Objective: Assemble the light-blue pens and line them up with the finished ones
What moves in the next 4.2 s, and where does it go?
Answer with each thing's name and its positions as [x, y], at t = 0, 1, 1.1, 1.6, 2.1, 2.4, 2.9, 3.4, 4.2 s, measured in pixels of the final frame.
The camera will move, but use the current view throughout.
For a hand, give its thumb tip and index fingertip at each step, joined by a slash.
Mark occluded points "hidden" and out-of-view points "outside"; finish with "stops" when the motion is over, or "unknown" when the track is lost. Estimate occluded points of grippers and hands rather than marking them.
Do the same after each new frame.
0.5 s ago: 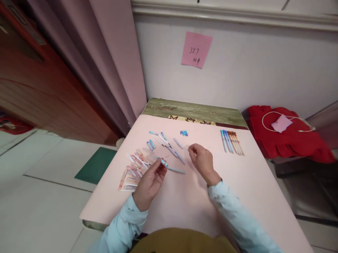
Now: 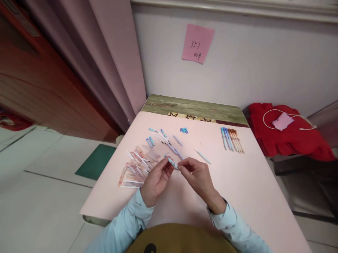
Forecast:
light-blue pen upper barrel with turquoise end: [172, 162] [163, 165] [164, 164] [175, 164] [173, 164] [174, 165] [173, 165] [174, 166] [164, 164]
left hand: [167, 159]/[167, 158] [159, 162]/[158, 161] [161, 162]/[161, 160] [171, 161]/[171, 160] [171, 161]/[169, 161] [171, 161]/[170, 161] [172, 162]/[170, 163] [171, 164]/[170, 164] [160, 162]/[160, 160]
right hand: [179, 166]/[178, 167] [172, 154]/[171, 155] [177, 157]/[175, 158] [182, 170]/[180, 170] [182, 172]/[179, 173] [181, 172]/[179, 173] [182, 172]/[179, 172] [175, 170]/[179, 170] [171, 139]/[171, 140]

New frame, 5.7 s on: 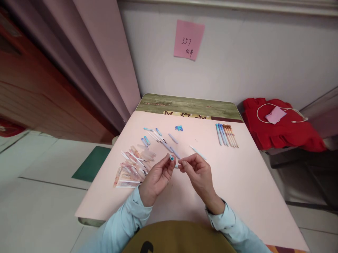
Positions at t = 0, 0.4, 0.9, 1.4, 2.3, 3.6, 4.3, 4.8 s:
light-blue pen lower barrel with refill: [196, 152] [196, 152] [196, 152] [196, 152] [184, 162] [188, 166] [187, 168] [188, 173]
left hand: [169, 157]/[169, 156] [168, 157]/[169, 156] [170, 160]/[169, 158] [167, 159]/[167, 158] [169, 152]/[169, 153] [176, 158]/[173, 156] [178, 161]/[174, 159] [178, 167]/[175, 166]
right hand: [183, 162]/[184, 162] [183, 161]/[183, 160] [178, 164]/[177, 163] [192, 155]/[191, 153] [192, 167]/[188, 163] [189, 169]/[191, 163] [190, 170]/[190, 171] [191, 176]/[191, 176]

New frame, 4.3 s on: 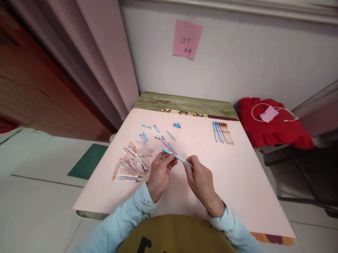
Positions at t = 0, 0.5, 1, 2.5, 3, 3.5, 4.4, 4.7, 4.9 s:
light-blue pen upper barrel with turquoise end: [168, 152] [168, 158] [170, 156] [175, 168] [177, 165] [178, 167] [183, 145] [177, 139] [176, 139]
light-blue pen lower barrel with refill: [184, 161] [185, 167] [182, 174] [186, 190] [186, 192] [185, 192] [185, 159] [181, 151] [179, 149]
left hand: [175, 154]/[171, 153] [175, 160]/[173, 160] [176, 162]/[177, 162] [180, 172]/[182, 172] [182, 171]/[183, 172] [183, 173]/[184, 174] [174, 139]/[182, 141] [179, 141]/[181, 142] [180, 143]/[180, 144]
right hand: [186, 164]/[187, 164] [187, 169]/[188, 169] [186, 168]/[181, 177] [186, 183]/[186, 188] [183, 187]/[184, 183] [186, 185]/[182, 189] [185, 159]/[185, 163] [181, 152]/[180, 154] [180, 154]/[178, 157]

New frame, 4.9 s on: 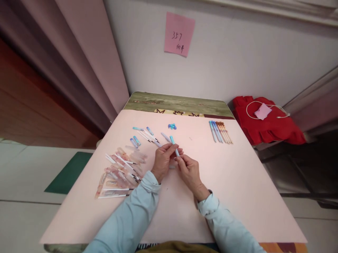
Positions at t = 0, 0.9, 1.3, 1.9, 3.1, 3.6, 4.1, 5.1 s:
light-blue pen upper barrel with turquoise end: [173, 142] [177, 153] [174, 155] [170, 151] [168, 158] [171, 159] [172, 152] [169, 148]
light-blue pen lower barrel with refill: [177, 153] [180, 178] [173, 177] [176, 164] [172, 167] [174, 168] [175, 163] [173, 162]
light-blue empty pen barrel: [172, 167] [183, 151] [171, 148] [174, 151] stops
left hand: [177, 146]/[178, 147] [178, 157]/[179, 160] [177, 159]/[176, 161] [175, 156]/[175, 156] [165, 150]/[170, 152] [169, 151]/[173, 155] [165, 150]/[176, 152] [173, 154]/[176, 158]
right hand: [178, 159]/[176, 162] [185, 155]/[186, 157] [177, 152]/[177, 152] [173, 170]/[176, 173] [171, 171]/[173, 177] [171, 172]/[176, 177] [173, 169]/[176, 173] [174, 168]/[176, 176]

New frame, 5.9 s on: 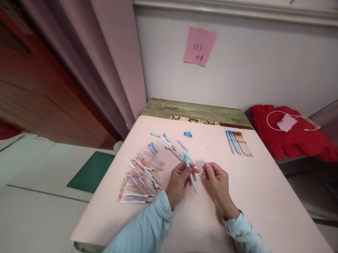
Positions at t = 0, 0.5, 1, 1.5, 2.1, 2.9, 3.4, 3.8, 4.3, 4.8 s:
light-blue pen upper barrel with turquoise end: [187, 162] [185, 178] [183, 172] [183, 168] [185, 167] [193, 162] [196, 164] [198, 164] [203, 165] [201, 168]
light-blue pen lower barrel with refill: [193, 183] [186, 203] [187, 195] [188, 192] [185, 193] [187, 189] [188, 191] [188, 192] [194, 200] [194, 200]
turquoise pen topper: hidden hidden hidden hidden [188, 133] [203, 146] [204, 150] [204, 152] [206, 153] [205, 157]
left hand: [192, 168]/[193, 167] [190, 184]/[188, 178] [187, 175]/[188, 175] [189, 180]/[187, 169] [188, 179]/[186, 174] [193, 170]/[194, 167] [195, 174]/[196, 171] [196, 176]/[196, 174] [199, 176]/[206, 182] [200, 178]/[203, 181]
right hand: [205, 164]/[202, 171] [184, 140]/[183, 141] [194, 135]/[192, 134] [191, 138]/[192, 137] [193, 133]/[188, 130] [205, 147]/[203, 145] [207, 149]/[203, 147] [207, 152]/[200, 150] [209, 153]/[201, 151] [209, 157]/[201, 155]

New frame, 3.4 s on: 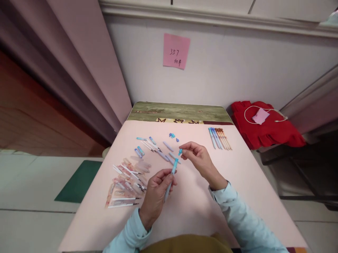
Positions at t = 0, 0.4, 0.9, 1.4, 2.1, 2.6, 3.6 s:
light-blue pen upper barrel with turquoise end: [175, 165] [177, 165] [177, 166] [178, 169] [165, 161] [198, 139] [207, 132]
light-blue pen lower barrel with refill: [168, 190] [167, 191] [168, 199] [171, 198] [173, 175] [200, 152] [209, 138]
turquoise pen topper: [181, 152] [179, 155] [180, 155] [179, 158] [160, 151] [199, 129] [208, 126]
left hand: [173, 174]/[176, 171] [174, 176]/[176, 174] [173, 177]/[180, 181] [176, 178]/[180, 180] [170, 168]/[171, 166] [182, 181]/[182, 174] [183, 188]/[185, 189]
right hand: [182, 151]/[180, 149] [181, 155]/[177, 152] [181, 155]/[176, 154] [181, 159]/[176, 157] [177, 179]/[177, 177] [202, 157]/[201, 158] [213, 142]/[212, 142]

